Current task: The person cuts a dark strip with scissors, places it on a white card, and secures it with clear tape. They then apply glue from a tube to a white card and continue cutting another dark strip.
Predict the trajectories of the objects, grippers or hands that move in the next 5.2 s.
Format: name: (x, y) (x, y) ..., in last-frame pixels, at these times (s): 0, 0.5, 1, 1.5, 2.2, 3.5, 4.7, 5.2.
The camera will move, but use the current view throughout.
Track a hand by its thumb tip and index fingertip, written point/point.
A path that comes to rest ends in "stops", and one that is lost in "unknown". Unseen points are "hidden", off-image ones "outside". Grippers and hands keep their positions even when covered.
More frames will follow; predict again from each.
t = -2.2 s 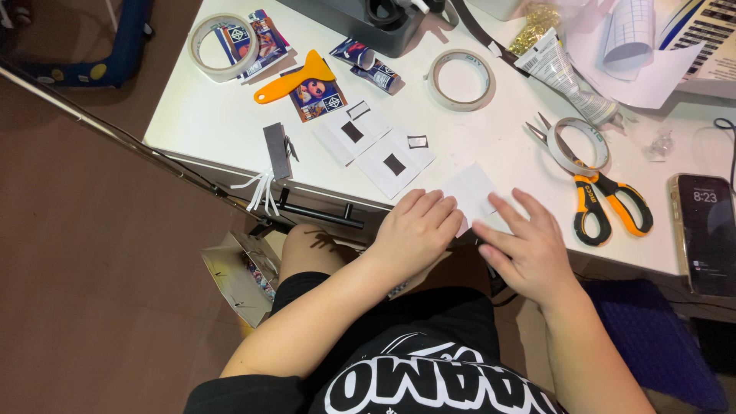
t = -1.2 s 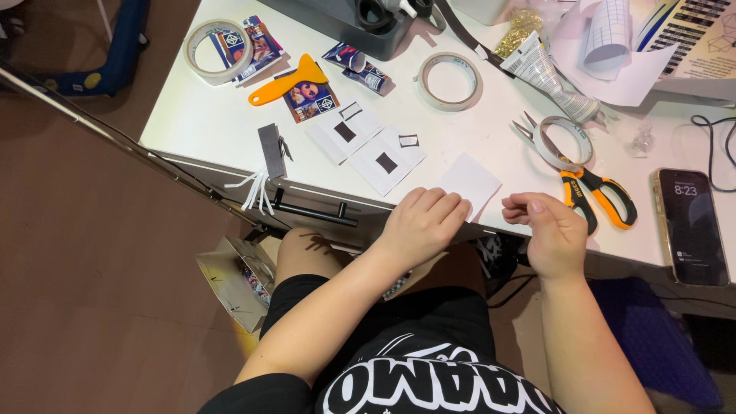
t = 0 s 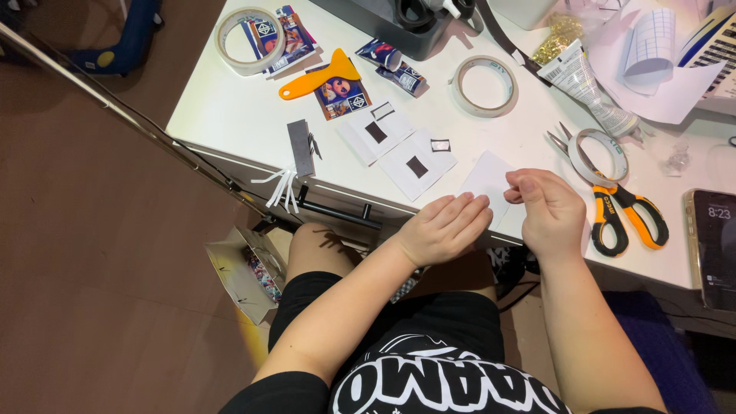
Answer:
E7000 glue tube: (588, 89) (585, 82) (606, 57) (585, 148) (581, 172) (593, 174) stops
left hand: (479, 230)/(491, 210) (480, 245)/(491, 212) (479, 250)/(490, 211) (480, 247)/(490, 211) (480, 248)/(491, 210) (478, 243)/(490, 210) stops
right hand: (522, 176)/(508, 188) (603, 103)/(615, 91) (619, 88)/(645, 109) (568, 182)/(570, 146) (544, 213)/(558, 173) (551, 210)/(570, 162) (548, 206)/(569, 177) (545, 208)/(568, 175)

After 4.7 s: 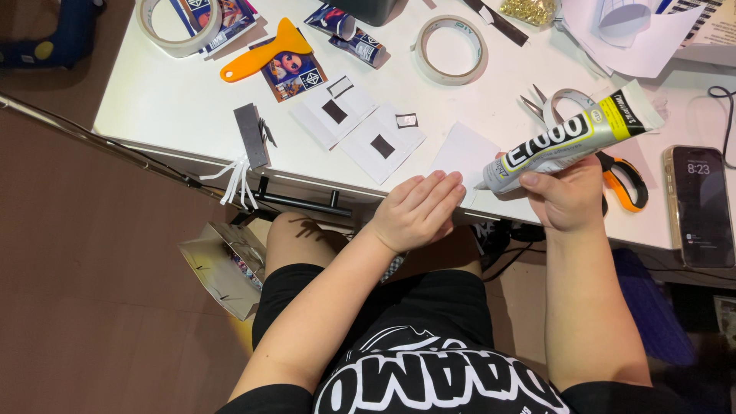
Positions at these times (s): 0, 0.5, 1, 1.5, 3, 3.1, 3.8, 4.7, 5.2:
E7000 glue tube: (565, 140) (563, 141) (561, 144) (562, 139) (570, 140) (570, 140) (573, 139) (580, 159) (581, 159)
right hand: (522, 178)/(543, 145) (520, 180)/(542, 143) (518, 182)/(535, 153) (507, 177)/(529, 139) (526, 168)/(556, 127) (526, 167)/(554, 131) (524, 167)/(555, 139) (530, 169)/(551, 151) (533, 166)/(555, 148)

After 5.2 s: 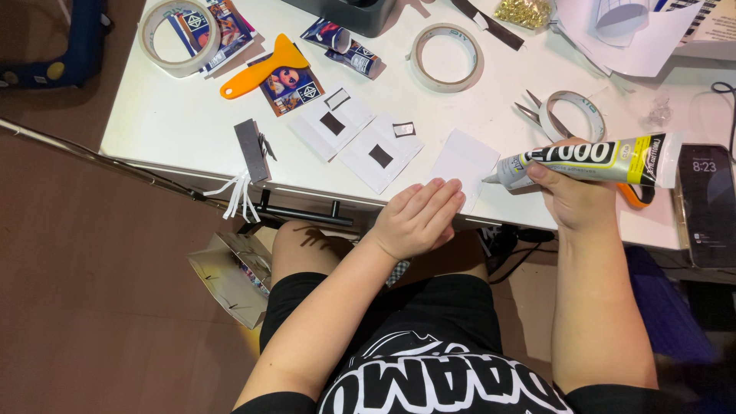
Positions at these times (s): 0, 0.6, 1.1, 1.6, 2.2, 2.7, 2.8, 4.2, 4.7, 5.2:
E7000 glue tube: (582, 162) (586, 163) (587, 159) (591, 155) (597, 154) (598, 151) (598, 150) (574, 177) (571, 179) (587, 162)
right hand: (534, 170)/(555, 152) (536, 167)/(566, 149) (539, 163)/(574, 145) (543, 158)/(577, 140) (544, 152)/(579, 136) (545, 146)/(584, 130) (545, 146)/(580, 130) (521, 185)/(541, 169) (515, 190)/(532, 172) (536, 163)/(571, 148)

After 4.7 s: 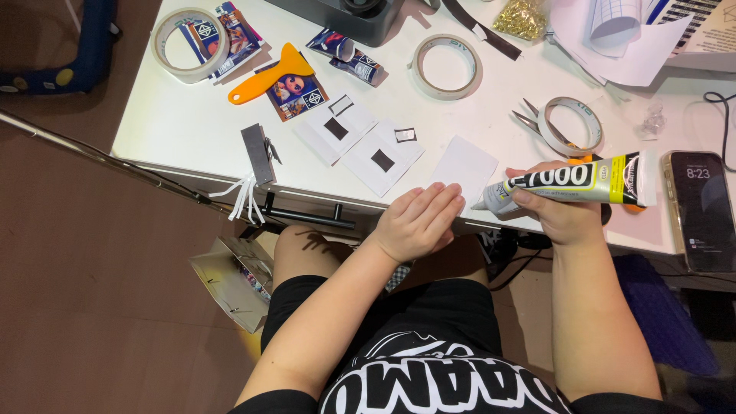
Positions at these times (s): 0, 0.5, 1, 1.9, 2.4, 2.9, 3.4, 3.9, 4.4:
E7000 glue tube: (568, 184) (584, 168) (594, 161) (580, 169) (592, 159) (596, 158) (587, 179) stops
right hand: (514, 195)/(531, 177) (535, 168)/(568, 153) (545, 156)/(584, 135) (532, 170)/(569, 153) (544, 152)/(588, 131) (548, 150)/(597, 125) (540, 174)/(576, 159) (537, 174)/(573, 156) (534, 171)/(555, 163)

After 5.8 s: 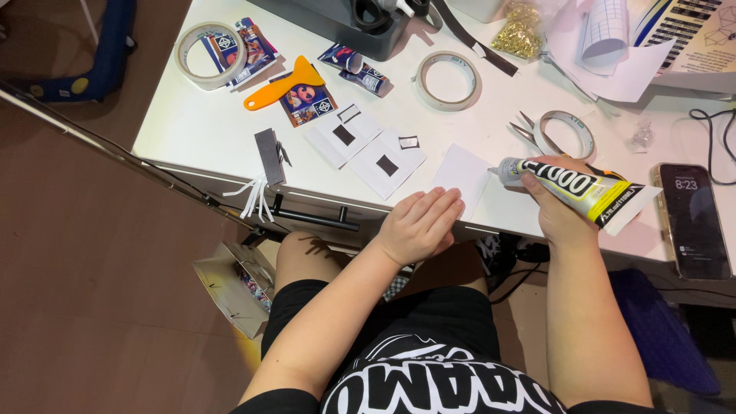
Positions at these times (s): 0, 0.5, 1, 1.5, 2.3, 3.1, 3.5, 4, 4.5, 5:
E7000 glue tube: (572, 189) (555, 207) (574, 215) (635, 177) (588, 175) (550, 143) (540, 133) stops
left hand: (451, 233)/(461, 202) (453, 235)/(461, 202) (451, 232)/(461, 202) (449, 224)/(465, 199) (464, 225)/(461, 209) (441, 221)/(454, 209) (438, 225)/(454, 210) (442, 226)/(454, 208) (444, 226)/(455, 209) (444, 230)/(451, 215)
right hand: (524, 175)/(539, 161) (512, 185)/(522, 170) (523, 192)/(540, 180) (594, 171)/(601, 161) (567, 192)/(590, 147) (554, 156)/(562, 135) (527, 157)/(549, 124) (474, 173)/(468, 155) (494, 155)/(504, 158) (504, 151)/(509, 154)

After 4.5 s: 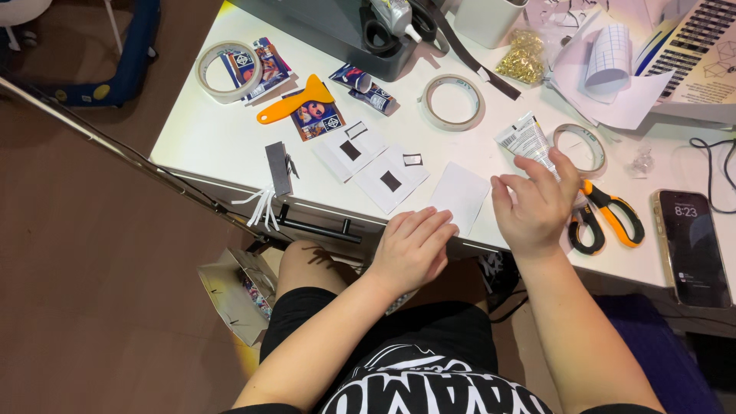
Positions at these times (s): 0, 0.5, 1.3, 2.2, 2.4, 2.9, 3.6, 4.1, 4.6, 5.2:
wide dark gray rectangular strip: (278, 169) (278, 169) (278, 169) (278, 169) (279, 168) (268, 158) (260, 154) (248, 155) (239, 155) (214, 151)
left hand: (444, 243)/(455, 227) (444, 247)/(450, 233) (441, 253)/(449, 235) (286, 200)/(277, 177) (285, 195)/(280, 185) (259, 174)/(268, 170) (253, 165)/(259, 153) (248, 162)/(251, 153) (263, 155)/(249, 161) (231, 151)/(224, 138)
right hand: (494, 176)/(504, 180) (504, 173)/(509, 176) (507, 180)/(506, 180) stops

